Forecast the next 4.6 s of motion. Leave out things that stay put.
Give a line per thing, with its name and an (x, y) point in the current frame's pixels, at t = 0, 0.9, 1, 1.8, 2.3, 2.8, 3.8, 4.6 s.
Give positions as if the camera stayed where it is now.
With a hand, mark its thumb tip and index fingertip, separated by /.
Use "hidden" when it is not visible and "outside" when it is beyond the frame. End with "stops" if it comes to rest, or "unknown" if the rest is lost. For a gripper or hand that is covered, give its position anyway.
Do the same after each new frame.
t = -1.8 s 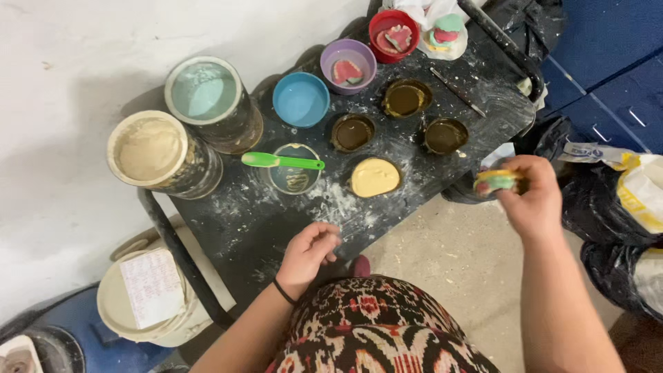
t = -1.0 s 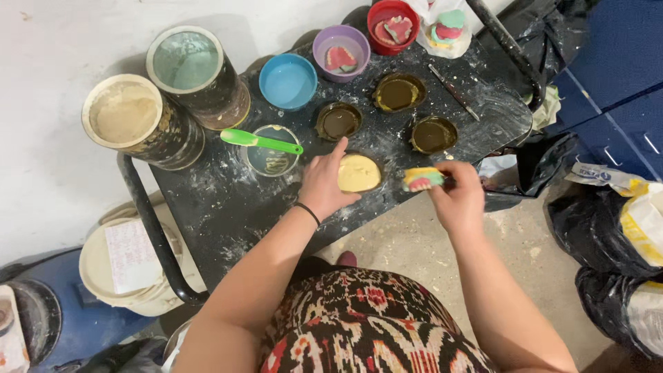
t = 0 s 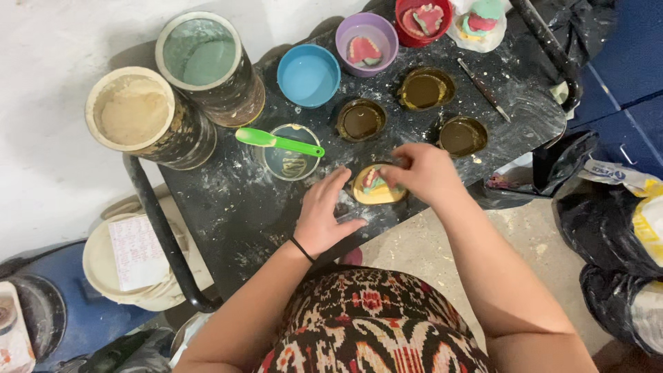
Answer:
thin metal wax knife: (484, 90) (484, 90) (484, 90) (484, 90) (484, 90) (484, 90) hidden (416, 155)
left hand: (364, 224)/(349, 170) (374, 210)/(371, 184) (374, 210)/(370, 184) (375, 214)/(366, 177) (379, 215)/(370, 177) (395, 232)/(346, 147) (373, 212)/(362, 151) (364, 180)/(351, 166)
right hand: (384, 175)/(394, 159) (405, 189)/(399, 176) (405, 189)/(398, 175) (413, 183)/(407, 168) (407, 185)/(401, 170) (422, 192)/(419, 177) (433, 185)/(428, 178) (390, 165)/(405, 163)

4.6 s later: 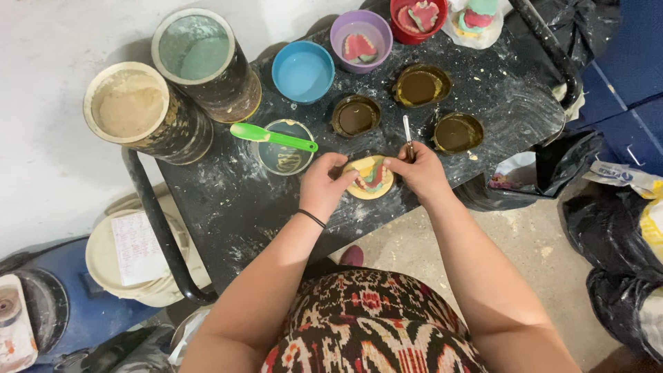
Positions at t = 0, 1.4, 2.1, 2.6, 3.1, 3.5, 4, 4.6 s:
thin metal wax knife: (410, 149) (407, 162) (405, 159) (404, 168) (405, 166) (419, 158) (419, 180) (411, 199)
left hand: (358, 175)/(346, 160) (341, 187)/(362, 181) (334, 189)/(354, 168) (341, 190)/(361, 180) (341, 189)/(361, 181) (339, 191)/(358, 175) (342, 196)/(362, 181) (355, 206)/(356, 167)
right hand: (384, 160)/(400, 158) (383, 177)/(389, 159) (393, 168)/(400, 151) (384, 180)/(387, 163) (383, 181)/(388, 164) (420, 164)/(407, 155) (421, 187)/(417, 176) (415, 207)/(411, 197)

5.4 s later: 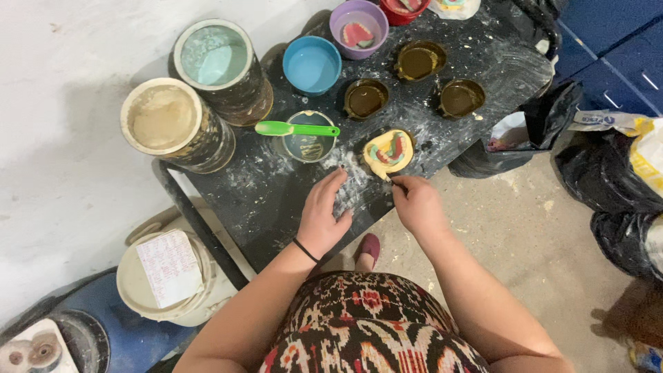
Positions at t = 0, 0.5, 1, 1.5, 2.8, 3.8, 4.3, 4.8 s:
thin metal wax knife: (400, 184) (412, 177) (425, 168) (411, 186) (414, 177) (429, 167) (438, 159) (441, 148)
left hand: (347, 208)/(345, 172) (327, 159)/(321, 96) (346, 177)/(336, 121) (297, 134)/(302, 131) (362, 230)/(360, 218) (369, 240)/(367, 228) stops
right hand: (395, 188)/(394, 181) (338, 164)/(338, 152) (419, 177)/(420, 166) (408, 191)/(408, 182) (415, 182)/(412, 175) (428, 171)/(426, 166) (438, 161)/(436, 155) (440, 150)/(439, 144)

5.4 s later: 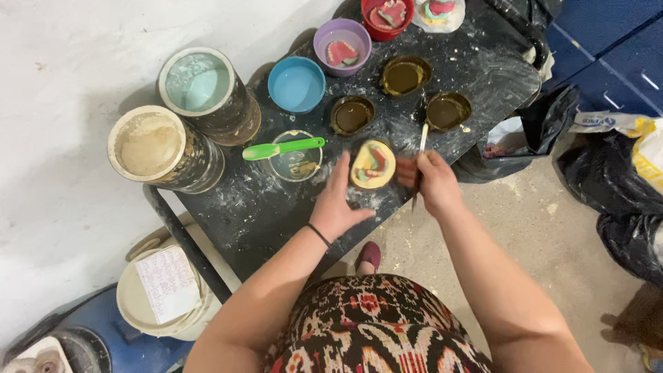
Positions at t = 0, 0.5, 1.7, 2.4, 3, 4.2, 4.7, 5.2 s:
thin metal wax knife: (420, 166) (415, 186) (416, 177) (423, 176) (427, 165) (405, 185) (401, 173) (406, 180)
left hand: (376, 213)/(346, 150) (353, 250)/(349, 215) (354, 252)/(356, 228) (357, 199)/(358, 149) (363, 215)/(357, 161) (355, 252)/(365, 232) stops
right hand: (422, 154)/(417, 159) (414, 190)/(414, 181) (414, 180)/(413, 174) (419, 181)/(422, 171) (426, 155)/(426, 158) (405, 190)/(402, 180) (401, 180)/(396, 171) (406, 184)/(405, 176)

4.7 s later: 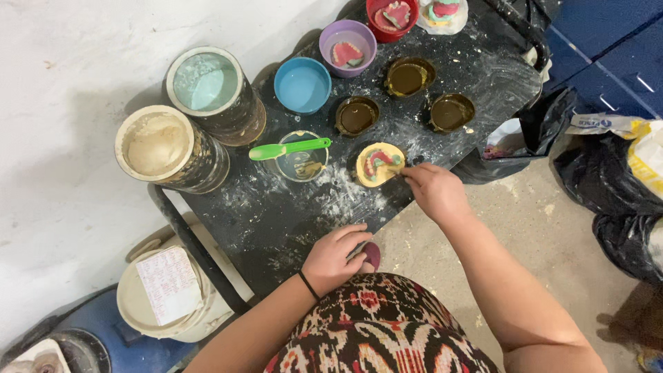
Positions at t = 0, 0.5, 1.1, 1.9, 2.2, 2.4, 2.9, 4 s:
thin metal wax knife: (407, 173) (413, 180) (430, 176) (396, 192) (405, 177) (400, 178) (401, 179) hidden
clear mixing bowl: (301, 156) (301, 156) (301, 156) (301, 156) (301, 156) (301, 156) (301, 156) (310, 168)
left hand: (363, 252)/(372, 235) (364, 249)/(373, 234) (362, 250)/(369, 234) (361, 253)/(367, 240) (359, 253)/(366, 239) (358, 252)/(365, 239) (358, 251)/(364, 238) (304, 197)/(309, 134)
right hand: (408, 180)/(403, 171) (413, 184)/(411, 177) (429, 182)/(429, 175) (397, 197)/(399, 192) (401, 184)/(404, 175) (401, 188)/(402, 179) (399, 187)/(403, 178) (345, 158)/(347, 161)

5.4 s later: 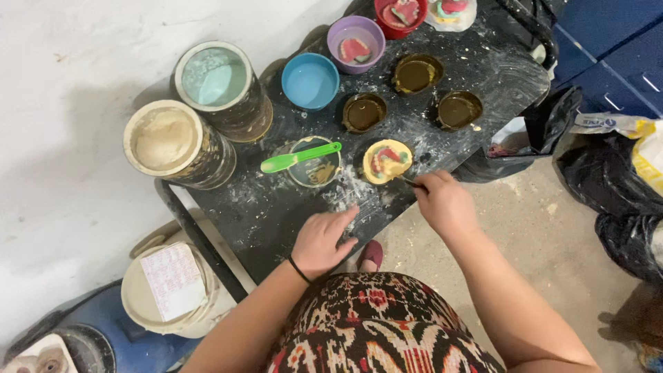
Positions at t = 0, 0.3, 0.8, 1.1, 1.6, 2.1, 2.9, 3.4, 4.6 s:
thin metal wax knife: (416, 185) (419, 176) (414, 174) (414, 176) (412, 175) (413, 174) (409, 171) (408, 171) (427, 182)
right hand: (418, 192)/(417, 182) (419, 181)/(419, 172) (416, 180)/(415, 175) (415, 181)/(415, 177) (412, 180)/(413, 175) (413, 179)/(415, 177) (412, 179)/(414, 176) (413, 177)/(414, 175) (430, 189)/(432, 182)

